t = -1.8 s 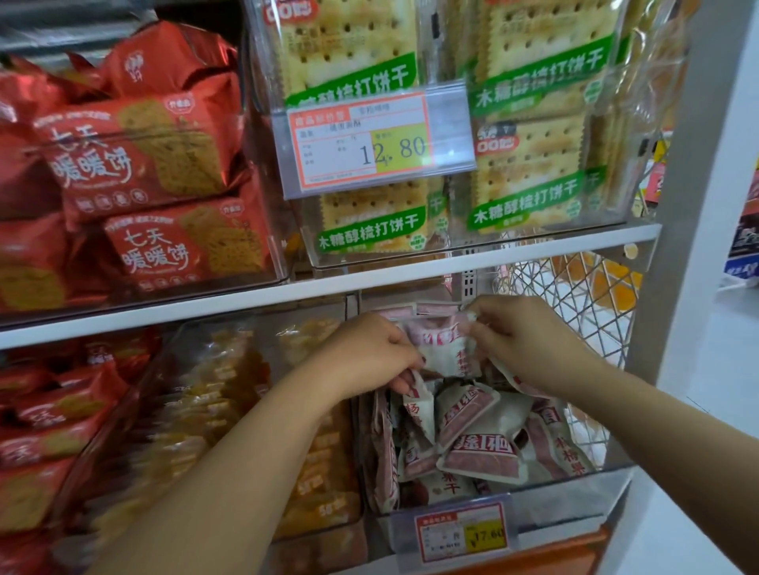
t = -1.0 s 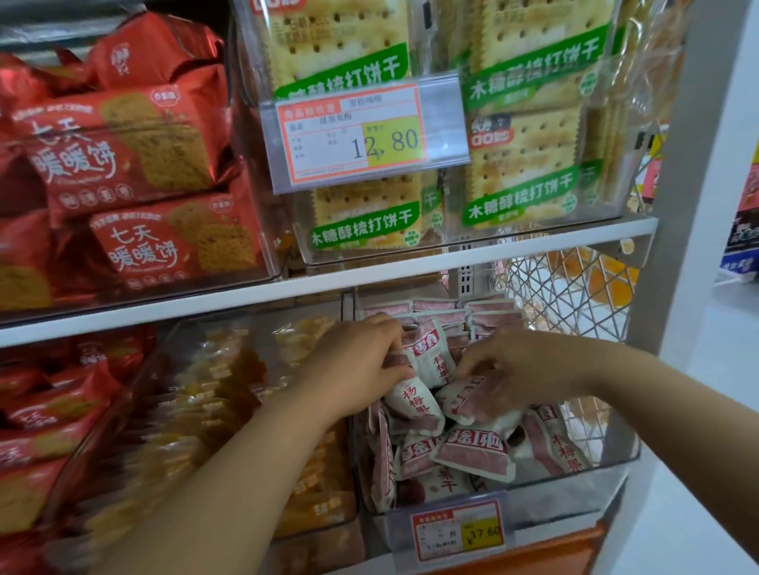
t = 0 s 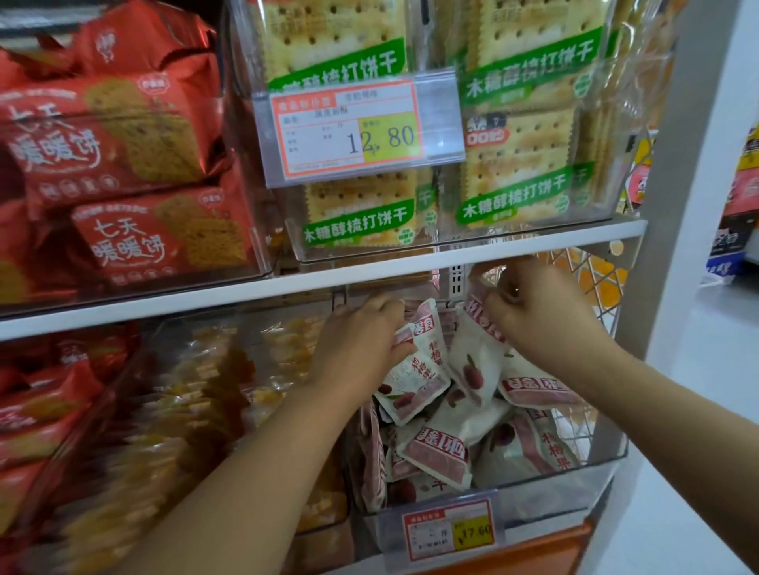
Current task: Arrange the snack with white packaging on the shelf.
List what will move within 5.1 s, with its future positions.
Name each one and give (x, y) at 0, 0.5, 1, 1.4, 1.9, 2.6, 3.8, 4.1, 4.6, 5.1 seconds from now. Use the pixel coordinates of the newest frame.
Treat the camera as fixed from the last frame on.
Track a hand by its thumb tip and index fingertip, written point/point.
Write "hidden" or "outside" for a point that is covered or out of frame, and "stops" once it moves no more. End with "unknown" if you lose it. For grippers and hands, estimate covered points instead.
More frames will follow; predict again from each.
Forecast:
white and pink snack packet: (410, 384) (396, 354) hidden hidden hidden hidden hidden hidden hidden hidden
white and pink snack packet: (477, 350) (417, 386) (419, 364) (403, 380) (413, 353) (418, 363) (451, 345) (436, 369) (413, 370) hidden
white and pink snack packet: (371, 458) (371, 458) (371, 458) (378, 465) (393, 443) (374, 425) (374, 437) (376, 442) (382, 402) (395, 386)
white and pink snack packet: (451, 436) (451, 436) (451, 436) (451, 436) (451, 436) (451, 436) (451, 436) (451, 436) (451, 436) (451, 395)
left hand: (422, 333)/(404, 320) (414, 349)/(413, 348) (362, 416)/(395, 401) (385, 417)/(395, 418) (399, 382)/(392, 376) (408, 352)/(394, 351) (393, 375)/(369, 363) (396, 407)/(407, 351) (412, 373)/(426, 334) (393, 358)/(392, 354)
right hand: (479, 283)/(499, 306) (452, 397)/(432, 368) (414, 325)/(432, 328) (420, 383)/(418, 366) (411, 447)/(384, 385) (398, 474)/(393, 450) (459, 287)/(469, 294) (439, 333)/(453, 335) (450, 366)/(444, 353) (449, 390)/(437, 385)

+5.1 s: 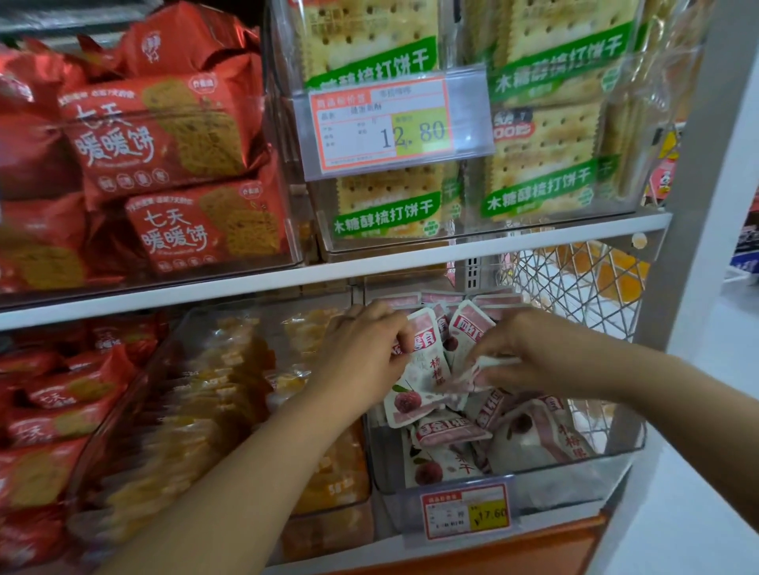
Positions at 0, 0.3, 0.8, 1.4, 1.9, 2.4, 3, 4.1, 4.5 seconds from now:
white and pink snack packet: (415, 373) (396, 383) hidden hidden hidden hidden hidden hidden hidden
white and pink snack packet: (472, 382) (445, 371) (418, 372) (410, 353) (404, 380) hidden hidden hidden hidden
white and pink snack packet: (448, 429) (448, 429) (446, 432) (445, 398) (449, 372) (424, 392) (422, 391) (443, 429) (448, 435)
left hand: (413, 348)/(412, 343) (382, 338)/(410, 346) (425, 355)/(400, 325) (413, 354)/(404, 320) (403, 344)/(397, 348) (406, 343)/(395, 349) (403, 342)/(395, 348) (463, 420)/(450, 347) (468, 449)/(449, 366)
right hand: (468, 379)/(456, 375) (458, 361)/(456, 363) (469, 446)/(451, 426) (461, 351)/(468, 358) (467, 321)/(472, 326) (491, 369)/(489, 355) (516, 311)/(489, 320) (455, 346)/(461, 342) (471, 422)/(474, 402)

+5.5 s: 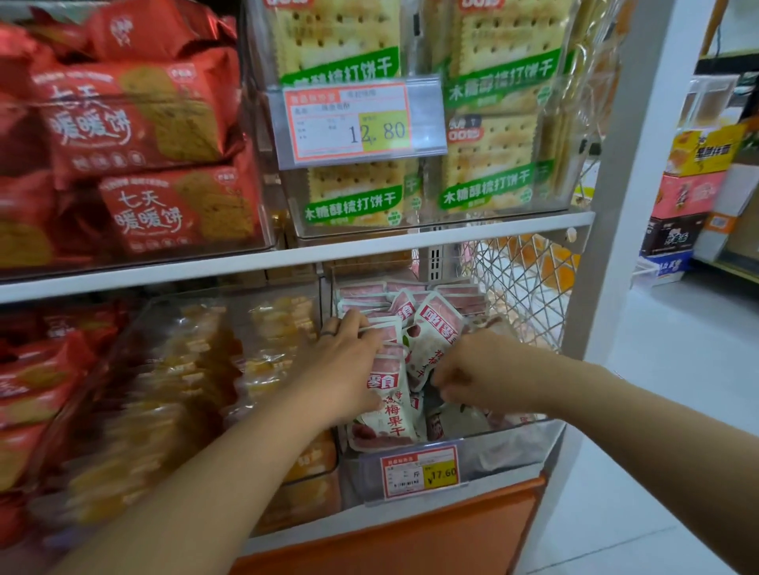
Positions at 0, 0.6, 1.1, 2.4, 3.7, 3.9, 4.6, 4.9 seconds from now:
white and pink snack packet: (387, 403) (385, 407) (385, 407) (381, 398) (407, 412) (404, 416) (370, 424) hidden
white and pink snack packet: hidden hidden hidden (430, 394) (453, 377) (461, 382) (427, 399) (399, 423)
left hand: (383, 396)/(382, 343) (383, 398)/(379, 346) (384, 400)/(380, 343) (376, 382)/(371, 334) (414, 409)/(407, 358) (415, 419)/(422, 349) (405, 397)/(415, 325) (408, 392)/(396, 386)
right hand: (441, 384)/(437, 394) (413, 398)/(401, 402) (408, 391)/(401, 397) (449, 351)/(450, 348) (432, 363)/(428, 313) (446, 370)/(435, 327) (434, 399)/(437, 366) (412, 378)/(419, 378)

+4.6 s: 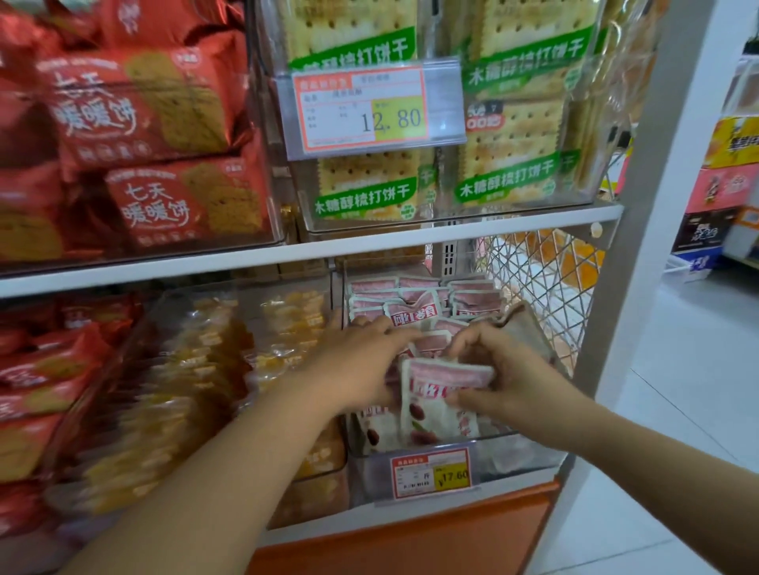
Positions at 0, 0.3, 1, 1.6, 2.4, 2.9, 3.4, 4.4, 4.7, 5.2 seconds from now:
white and pink snack packet: (439, 401) (409, 425) (400, 425) (397, 431) (397, 431) (397, 431) (397, 431) hidden hidden hidden
white and pink snack packet: hidden hidden (466, 363) (419, 359) (409, 416) (410, 402) (397, 410) (399, 427) (402, 425) (405, 424)
left hand: (416, 395)/(428, 322) (420, 391)/(407, 385) (400, 407)/(387, 404) (389, 388)/(400, 314) (427, 388)/(422, 380) (415, 429)/(414, 422) (401, 358)/(392, 357) (403, 375)/(407, 341) (406, 388)/(409, 347) (404, 382)/(414, 351)
right hand: (446, 399)/(450, 366) (424, 378)/(431, 378) (488, 329)/(488, 342) (428, 406)/(424, 333) (421, 410)/(427, 410) (446, 379)/(431, 378) (461, 334)/(456, 345) (393, 346)/(379, 347) (406, 302)/(393, 314) (397, 325)/(384, 296)

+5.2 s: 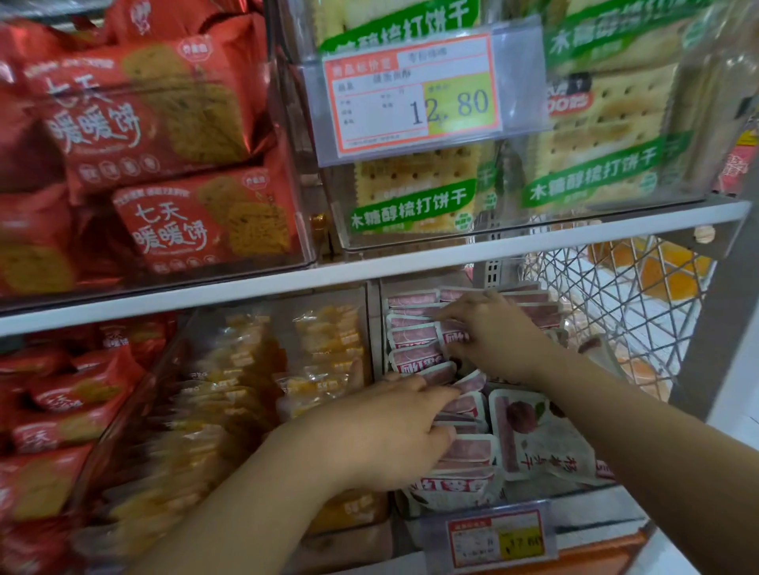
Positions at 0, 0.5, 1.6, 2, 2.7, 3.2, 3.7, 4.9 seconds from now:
white and pink snack packet: (458, 466) (457, 471) (480, 472) (472, 464) (456, 448) hidden hidden hidden
white and pink snack packet: (549, 439) (549, 439) (549, 439) (549, 439) (628, 404) outside outside outside
white and pink snack packet: hidden hidden hidden hidden (652, 475) (638, 430) (625, 400) outside
left hand: (456, 417)/(464, 377) (454, 419)/(463, 377) (481, 486)/(484, 410) (471, 471)/(478, 386) (456, 471)/(457, 453) (591, 431)/(560, 359) (597, 385)/(568, 343) (754, 537)/(746, 538)
right hand: (441, 344)/(425, 311) (430, 370)/(433, 375) (452, 399)/(438, 411) (461, 368)/(436, 347) (646, 404)/(647, 373) outside outside outside

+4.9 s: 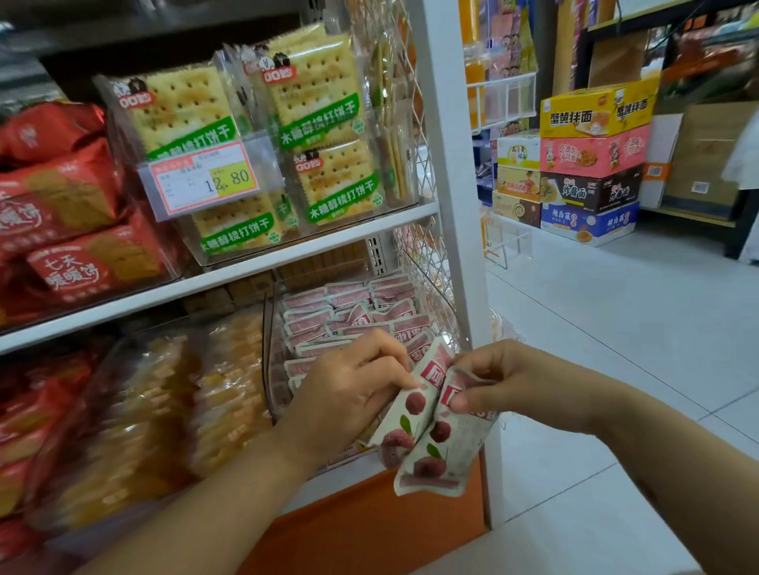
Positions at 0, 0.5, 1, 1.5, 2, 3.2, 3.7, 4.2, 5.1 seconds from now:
white and pink snack packet: (447, 434) (548, 389) (551, 389) (531, 390) (533, 391) (433, 306) (430, 354) (420, 354) (413, 375)
white and pink snack packet: (412, 405) (503, 348) (510, 350) (486, 349) (491, 353) (402, 285) (405, 332) (395, 337) hidden
left hand: (415, 370)/(417, 373) (411, 336)/(420, 325) (430, 375)/(426, 321) (420, 365)/(426, 342) (430, 376)/(413, 337) (423, 355)/(413, 316) (409, 360)/(397, 340) (395, 351)/(386, 341) (367, 359)/(369, 359)
right hand: (449, 398)/(436, 402) (524, 354)/(526, 359) (523, 353)/(528, 354) (502, 355)/(503, 355) (503, 355)/(498, 353) (432, 294)/(436, 295) (448, 349)/(443, 346) (422, 325)/(423, 334) (387, 359)/(376, 360)

